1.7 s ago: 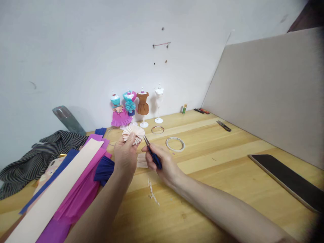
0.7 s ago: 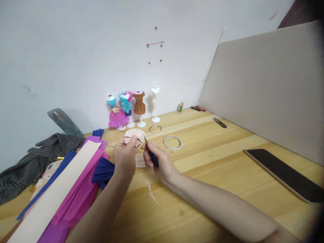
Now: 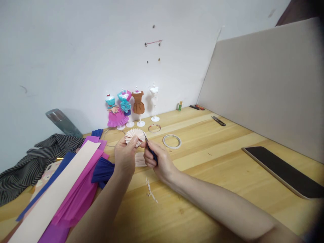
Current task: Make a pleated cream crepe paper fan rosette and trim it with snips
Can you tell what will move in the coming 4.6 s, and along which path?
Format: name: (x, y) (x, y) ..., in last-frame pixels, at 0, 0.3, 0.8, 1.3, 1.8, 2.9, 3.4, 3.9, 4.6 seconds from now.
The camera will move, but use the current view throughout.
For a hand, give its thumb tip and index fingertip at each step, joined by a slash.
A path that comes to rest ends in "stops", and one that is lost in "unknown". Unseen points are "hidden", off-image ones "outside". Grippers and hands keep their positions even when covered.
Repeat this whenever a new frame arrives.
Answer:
right hand: (147, 141)/(144, 147) (148, 140)/(144, 148) (148, 141)/(148, 149) stops

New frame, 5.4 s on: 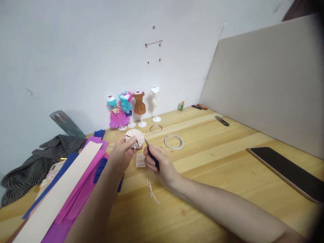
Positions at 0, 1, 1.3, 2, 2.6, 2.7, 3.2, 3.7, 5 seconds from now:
blue-handled snips: (152, 155) (152, 155) (152, 155) (151, 157) (153, 156) (153, 156) (153, 153) (153, 151) (153, 138)
left hand: (138, 137)/(138, 135) (135, 136)/(137, 133) (137, 137)/(139, 135) (138, 136)/(140, 135) (141, 139)/(143, 137) (142, 139)/(143, 138) (143, 140)/(143, 140) (144, 141)/(144, 139) (141, 143)/(141, 138)
right hand: (149, 145)/(148, 155) (148, 146)/(147, 155) (148, 147)/(147, 155) (148, 148)/(146, 156) (149, 147)/(146, 154) (149, 146)/(146, 154) (151, 145)/(149, 154) (151, 145)/(151, 155) (154, 141)/(155, 148)

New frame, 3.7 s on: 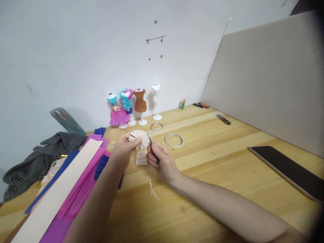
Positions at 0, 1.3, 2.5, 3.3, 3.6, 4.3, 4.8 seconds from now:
pleated cream paper rosette: (139, 139) (136, 141) (131, 137) (143, 149) (146, 143) stops
blue-handled snips: (153, 148) (154, 135) (155, 133) (157, 138) (160, 133) stops
left hand: (144, 138)/(144, 136) (141, 140)/(141, 135) (136, 136)/(136, 135) (151, 149)/(150, 133) (142, 138)/(148, 133) (153, 147)/(153, 143) (154, 149)/(153, 144)
right hand: (152, 142)/(152, 152) (154, 139)/(156, 145) (158, 135)/(152, 141) (149, 144)/(156, 148) (151, 139)/(159, 143) stops

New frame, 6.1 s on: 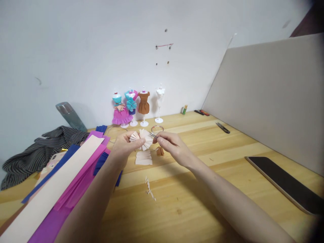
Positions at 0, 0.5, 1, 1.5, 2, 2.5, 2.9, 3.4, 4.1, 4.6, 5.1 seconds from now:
blue-handled snips: (155, 136) (155, 137) (159, 144) (158, 148) (156, 148) (156, 150) (161, 140) (155, 139) (162, 136) (155, 135) (155, 137)
left hand: (149, 140)/(148, 137) (149, 141)/(147, 140) (145, 136)/(145, 135) (145, 136)/(143, 136) (144, 134)/(142, 134) (145, 134)/(142, 135) (145, 134)/(143, 133) (145, 134)/(144, 131) (152, 140)/(151, 140) (149, 138)/(148, 135) (149, 140)/(148, 135)
right hand: (157, 137)/(156, 147) (157, 138)/(155, 147) (156, 137)/(152, 145) (155, 137)/(150, 147) (155, 139)/(150, 148) (154, 140)/(149, 149) (159, 133)/(155, 139) (150, 143)/(150, 144) (160, 132)/(156, 137) (157, 137)/(156, 145) (155, 137)/(154, 147)

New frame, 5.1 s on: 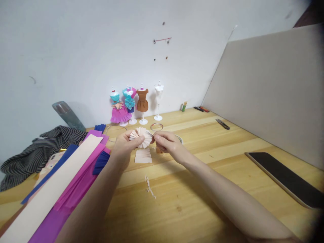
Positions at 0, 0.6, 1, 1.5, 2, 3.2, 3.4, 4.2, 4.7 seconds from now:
blue-handled snips: (153, 135) (153, 137) (153, 136) (153, 136) (153, 137) (152, 137) (153, 137) (154, 141) (153, 140)
left hand: (147, 139)/(146, 133) (147, 139)/(145, 134) (148, 139)/(146, 135) (147, 137)/(147, 133) (148, 137)/(147, 133) (148, 141)/(147, 139) (147, 142)/(145, 140) (148, 142)/(148, 138) (148, 142)/(149, 139)
right hand: (153, 136)/(153, 145) (152, 136)/(159, 146) (153, 136)/(160, 146) (153, 136)/(161, 147) (153, 137)/(159, 148) (153, 137)/(162, 147) (153, 137)/(162, 148) (153, 138)/(157, 149) (153, 138)/(160, 149)

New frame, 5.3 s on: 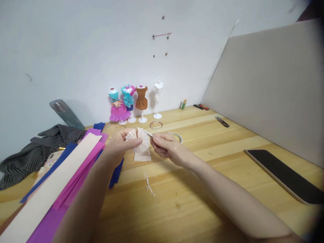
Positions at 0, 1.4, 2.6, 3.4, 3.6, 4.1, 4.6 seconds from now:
right hand: (151, 136)/(160, 148) (150, 139)/(153, 150) (150, 139)/(161, 149) (149, 139)/(155, 150) (149, 140)/(156, 151) (149, 139)/(159, 151) (149, 140)/(161, 150)

